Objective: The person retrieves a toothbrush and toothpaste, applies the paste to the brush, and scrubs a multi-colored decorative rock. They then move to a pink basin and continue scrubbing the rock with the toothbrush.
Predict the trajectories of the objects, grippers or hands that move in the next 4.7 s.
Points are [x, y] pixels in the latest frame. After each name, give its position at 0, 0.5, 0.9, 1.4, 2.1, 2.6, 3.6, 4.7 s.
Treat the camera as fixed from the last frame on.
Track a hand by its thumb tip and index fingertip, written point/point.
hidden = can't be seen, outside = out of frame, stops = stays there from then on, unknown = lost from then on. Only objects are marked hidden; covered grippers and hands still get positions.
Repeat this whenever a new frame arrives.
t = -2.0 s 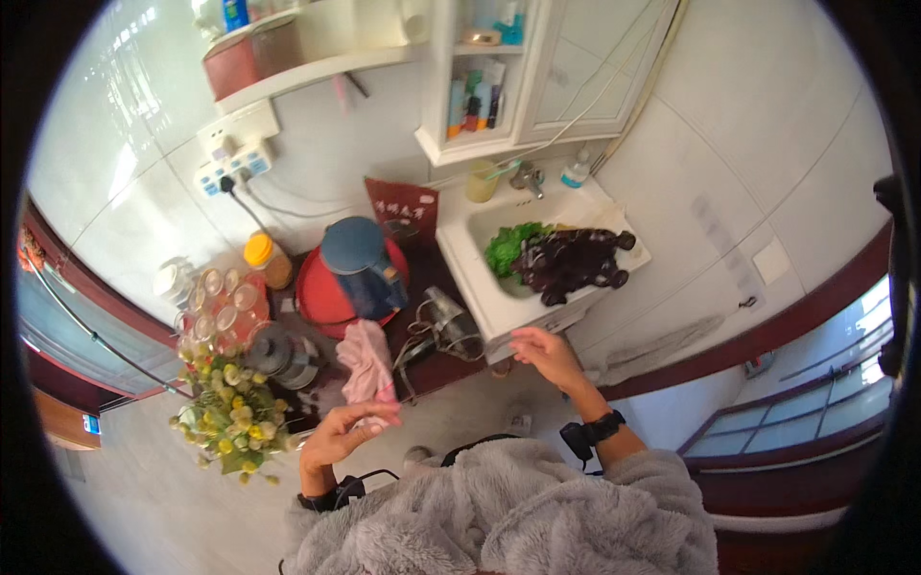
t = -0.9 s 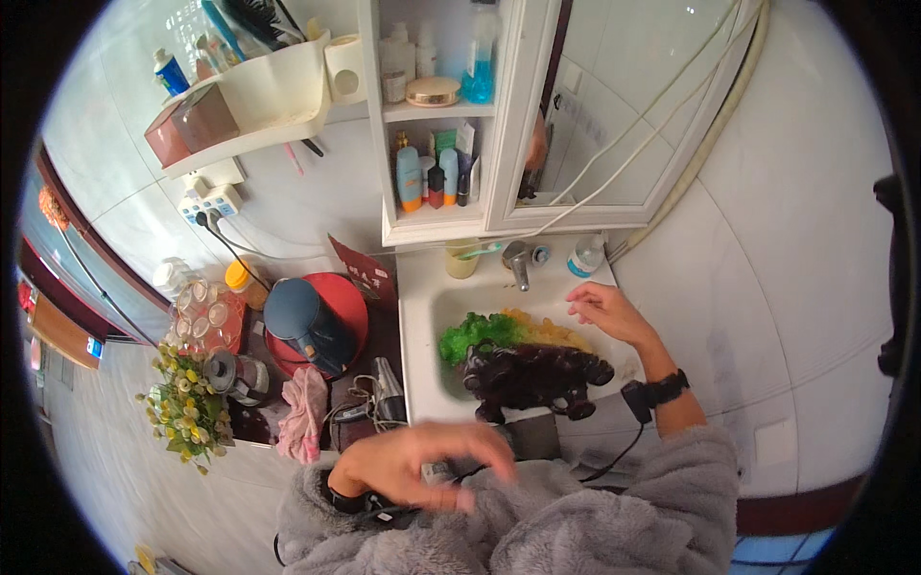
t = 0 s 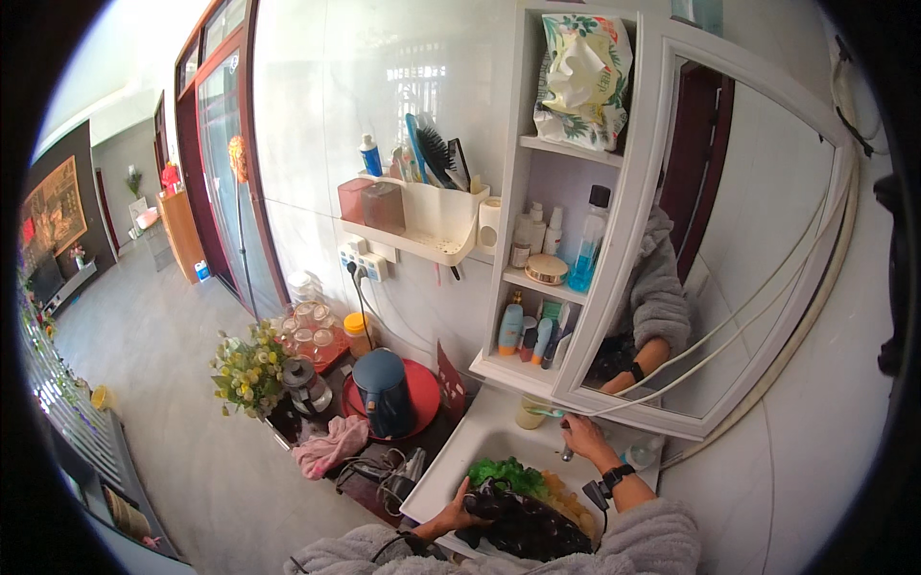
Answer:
yellow toothbrush: hidden hidden hidden hidden hidden hidden [379, 161] outside
left hand: [490, 521]/[474, 477] [482, 522]/[478, 479] [436, 515]/[442, 490] [344, 492]/[344, 475] [329, 498]/[326, 486] [326, 496]/[322, 483] [329, 491]/[326, 477] [482, 514]/[470, 478]
right hand: [563, 434]/[566, 425] [565, 430]/[568, 424] [572, 437]/[581, 423] [413, 286]/[424, 270] [426, 146]/[430, 142] [417, 150]/[436, 137] [376, 86]/[372, 76] outside

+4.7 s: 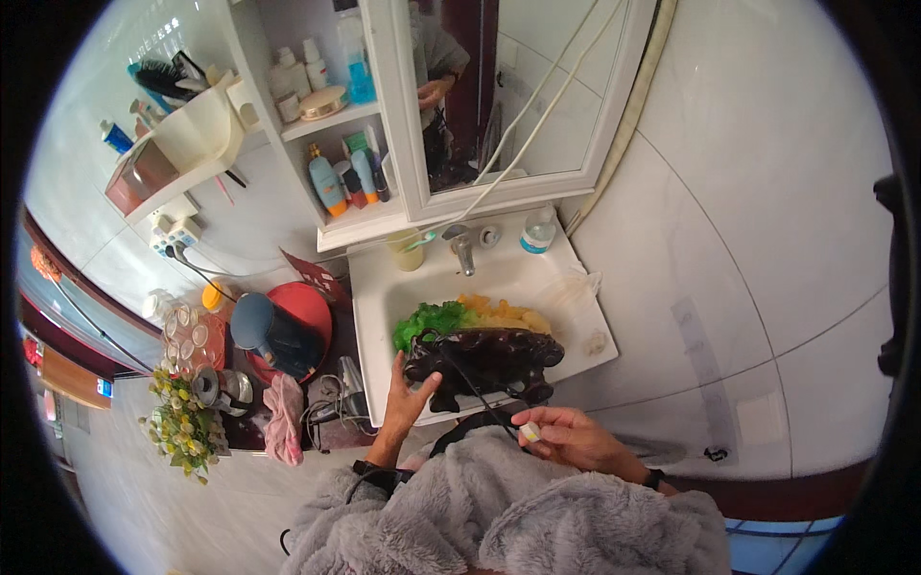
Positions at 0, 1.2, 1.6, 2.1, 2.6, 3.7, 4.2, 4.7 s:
yellow toothbrush: [534, 434] [624, 355] [586, 367] [521, 289] [483, 296] [518, 289] [458, 301] [494, 289]
left hand: [437, 377]/[401, 352] [473, 420]/[478, 413] [391, 384]/[385, 376] [422, 363]/[402, 369] [424, 377]/[404, 368] [430, 405]/[404, 380] [430, 392]/[407, 366] [430, 351]/[421, 326]
right hand: [539, 428]/[514, 423] [644, 310]/[631, 297] [579, 373]/[563, 380] [530, 290]/[529, 292] [492, 295]/[494, 301] [521, 291]/[523, 289] [470, 297]/[479, 300] [496, 285]/[504, 292]

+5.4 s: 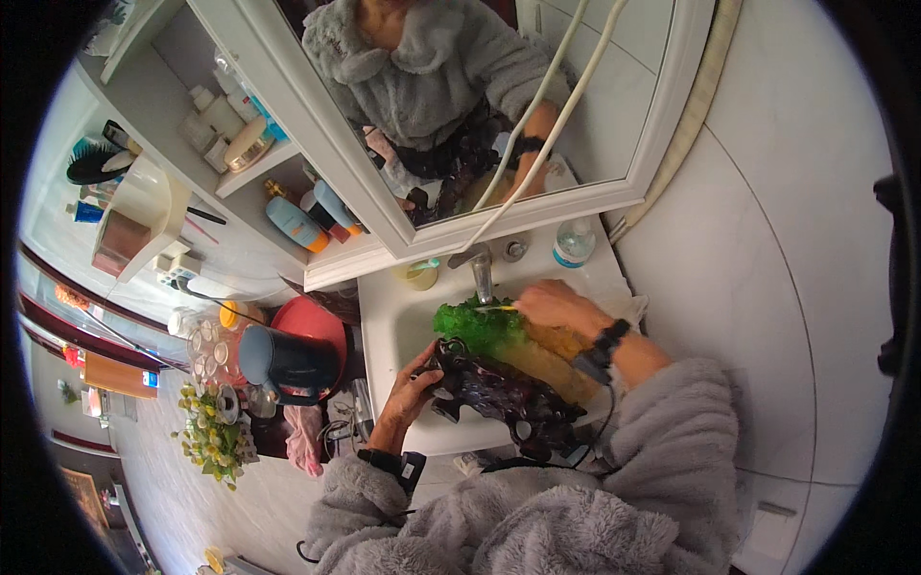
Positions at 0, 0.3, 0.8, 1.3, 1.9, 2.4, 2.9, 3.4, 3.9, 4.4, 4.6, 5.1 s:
yellow toothbrush: [515, 306] [506, 308] [531, 317] [514, 304] [487, 311] [533, 338] [558, 357] [582, 367] [585, 356] [536, 310] [538, 310] [557, 289]
right hand: [520, 307]/[537, 310] [526, 304]/[540, 307] [526, 313]/[539, 318] [529, 303]/[540, 306] [497, 316]/[508, 322] [545, 338]/[555, 338] [567, 361]/[575, 361] [571, 368]/[584, 367] [571, 355]/[592, 363] [546, 307]/[559, 320] [544, 308]/[554, 315] [564, 298]/[573, 302]

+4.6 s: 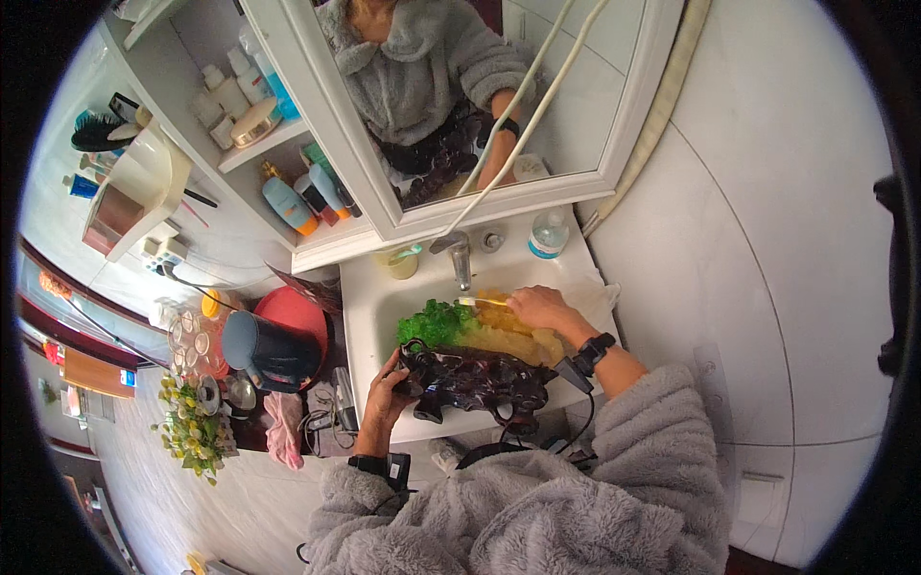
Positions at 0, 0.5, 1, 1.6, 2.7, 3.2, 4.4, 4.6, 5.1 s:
green and yellow cabbage ornament on dark base: [476, 356] [482, 352] [485, 354] [490, 351] [497, 351] [502, 377] outside outside [161, 567]
yellow toothbrush: [504, 303] [522, 283] [523, 309] [554, 300] [570, 298] hidden [180, 552] [155, 545] [122, 529]
left hand: [406, 372]/[402, 347] [416, 370]/[409, 345] [416, 368]/[410, 344] [418, 368]/[413, 345] [429, 363]/[422, 338] [440, 406]/[424, 377] outside outside outside
right hand: [509, 301]/[519, 308] [529, 292]/[538, 297] [539, 308]/[545, 311] [552, 301]/[562, 298] [563, 309]/[560, 310] [568, 319]/[560, 327] [192, 563]/[182, 556] [166, 555]/[159, 552] [127, 535]/[123, 534]

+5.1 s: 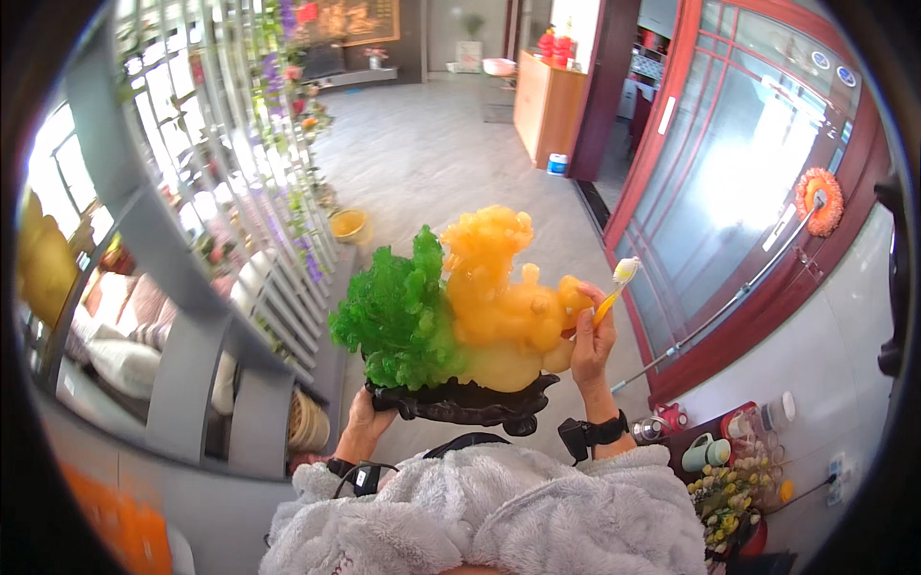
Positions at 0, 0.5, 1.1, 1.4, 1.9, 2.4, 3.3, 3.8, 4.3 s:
green and yellow cabbage ornament on dark base: [458, 328] [489, 171] [492, 101] [494, 94] [467, 72] [475, 61] [467, 42] [480, 44] [490, 50]
yellow toothbrush: [606, 305] [573, 154] [546, 93] [535, 87] [502, 65] [503, 57] [488, 47] [492, 55] [494, 63]
left hand: [377, 375]/[387, 364] [435, 210]/[444, 206] [455, 117]/[462, 118] [463, 107]/[468, 108] [441, 87]/[445, 87] [453, 69]/[456, 69] [447, 41]/[449, 42] [467, 35]/[468, 36] [485, 39]/[485, 39]
right hand: [585, 310]/[580, 289] [564, 156]/[561, 146] [538, 94]/[538, 89] [528, 88]/[529, 85] [497, 67]/[497, 64] [499, 57]/[499, 56] [484, 47]/[485, 46] [492, 53]/[493, 53] [495, 60]/[494, 61]

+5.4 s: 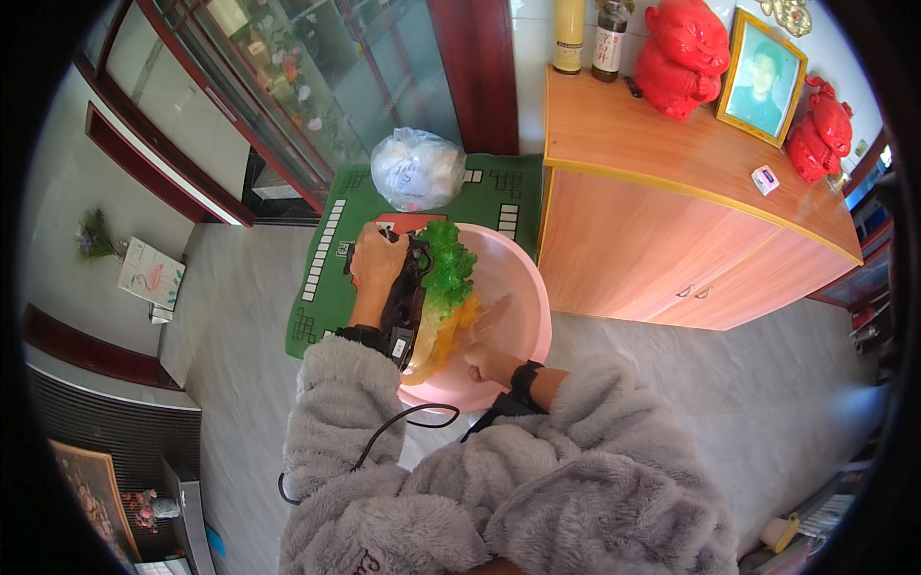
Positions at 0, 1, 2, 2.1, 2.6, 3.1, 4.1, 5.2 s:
green and yellow cabbage ornament on dark base: [429, 305] [440, 305] [445, 304] [445, 304] [445, 304] [440, 302] [468, 318] [500, 319]
yellow toothbrush: [473, 346] [485, 310] hidden hidden [487, 321] [485, 283] [520, 268] [538, 324]
left hand: [403, 237]/[378, 234] [404, 243]/[384, 234] [409, 243]/[390, 234] [409, 242]/[388, 232] [409, 243]/[388, 234] [409, 242]/[387, 232] [420, 255]/[406, 253] [483, 331]/[470, 309]
right hand: [460, 354]/[460, 352] [474, 327]/[472, 320] [466, 344]/[464, 345] [465, 341]/[463, 342] [480, 327]/[486, 328] [493, 300]/[489, 281] [530, 277]/[517, 261] [552, 356]/[547, 317]

